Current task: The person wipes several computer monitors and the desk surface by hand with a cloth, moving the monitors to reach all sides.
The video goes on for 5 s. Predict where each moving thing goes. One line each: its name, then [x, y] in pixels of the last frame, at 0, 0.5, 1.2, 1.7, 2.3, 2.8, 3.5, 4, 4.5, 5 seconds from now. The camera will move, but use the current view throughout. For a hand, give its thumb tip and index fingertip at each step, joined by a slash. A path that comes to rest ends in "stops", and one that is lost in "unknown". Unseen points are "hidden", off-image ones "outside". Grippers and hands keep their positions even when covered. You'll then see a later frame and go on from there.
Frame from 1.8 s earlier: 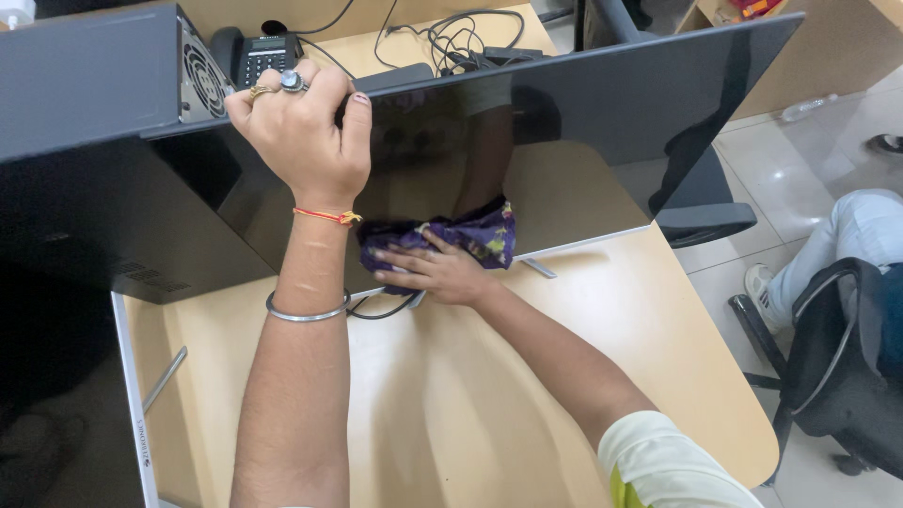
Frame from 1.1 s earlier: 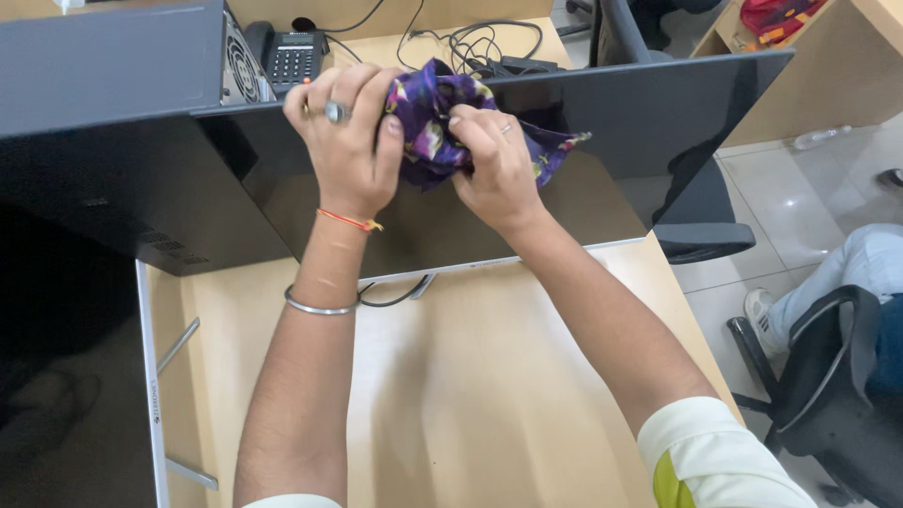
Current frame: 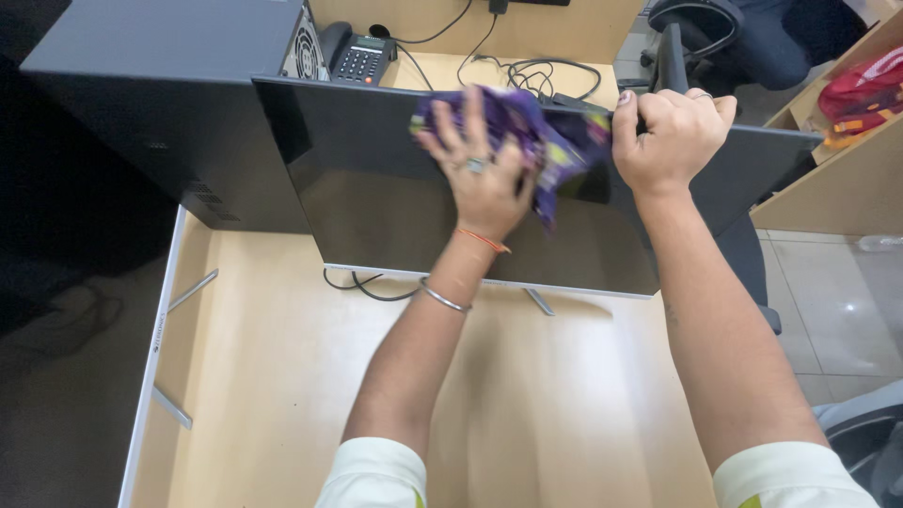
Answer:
purple patterned cloth: [515, 141] [562, 192] [428, 273] [560, 278] [462, 127] [631, 171] [673, 167] [466, 175] [555, 163] [721, 196]
silver-backed flat-screen monitor: [515, 198] [527, 185] [531, 193] [532, 188] [532, 194] [529, 194] [502, 188] [512, 181] [508, 181] [500, 183]
left hand: [531, 160]/[513, 150] [559, 192]/[575, 152] [409, 237]/[366, 240] [549, 274]/[585, 262] [464, 116]/[422, 69] [622, 141]/[625, 40] [471, 69]/[453, 96] [469, 58]/[448, 108] [484, 77]/[461, 101] [488, 79]/[459, 103]
right hand: [633, 103]/[640, 129] [658, 100]/[663, 122] [660, 104]/[660, 119] [659, 97]/[652, 109] [658, 99]/[651, 118] [617, 132]/[633, 87] [731, 108]/[718, 95] [480, 69]/[490, 92] [611, 93]/[615, 117] [818, 125]/[809, 150]

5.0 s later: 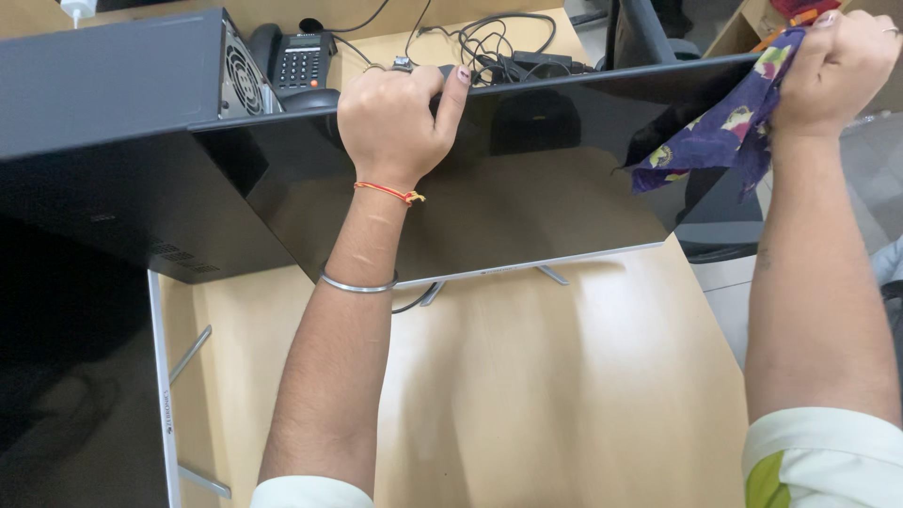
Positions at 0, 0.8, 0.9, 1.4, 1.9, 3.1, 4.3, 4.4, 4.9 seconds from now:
purple patterned cloth: [727, 127] [608, 240] [595, 254] [570, 141] [472, 270] [555, 272] [557, 241] [592, 273] [567, 426]
silver-backed flat-screen monitor: [501, 181] [498, 181] [499, 178] [496, 177] [496, 183] [496, 170] [534, 184] [541, 188] [532, 235]
left hand: [462, 67]/[433, 102] [444, 72]/[424, 101] [442, 71]/[421, 100] [434, 68]/[417, 97] [435, 70]/[416, 97] [298, 270]/[320, 258] [515, 345]/[513, 290] [530, 348]/[527, 288] [549, 361]/[532, 304]
right hand: [825, 27]/[816, 56] [651, 210]/[691, 210] [632, 229]/[672, 229] [583, 127]/[675, 98] [469, 272]/[436, 263] [545, 262]/[550, 244] [567, 244]/[556, 217] [573, 262]/[565, 237] [549, 430]/[541, 389]

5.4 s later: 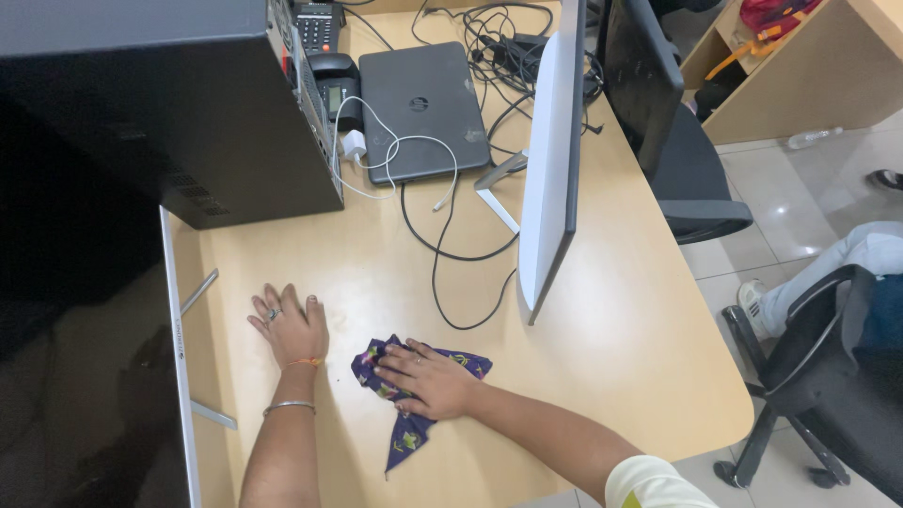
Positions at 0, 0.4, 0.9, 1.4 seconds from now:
purple patterned cloth: [412, 387] [390, 301] [350, 267] [377, 287]
left hand: [321, 297]/[297, 280] [330, 295]/[290, 275] [335, 290]/[279, 268] [337, 284]/[279, 263]
right hand: [400, 404]/[379, 367] [371, 309]/[375, 276] [325, 271]/[335, 236] [352, 299]/[349, 267]

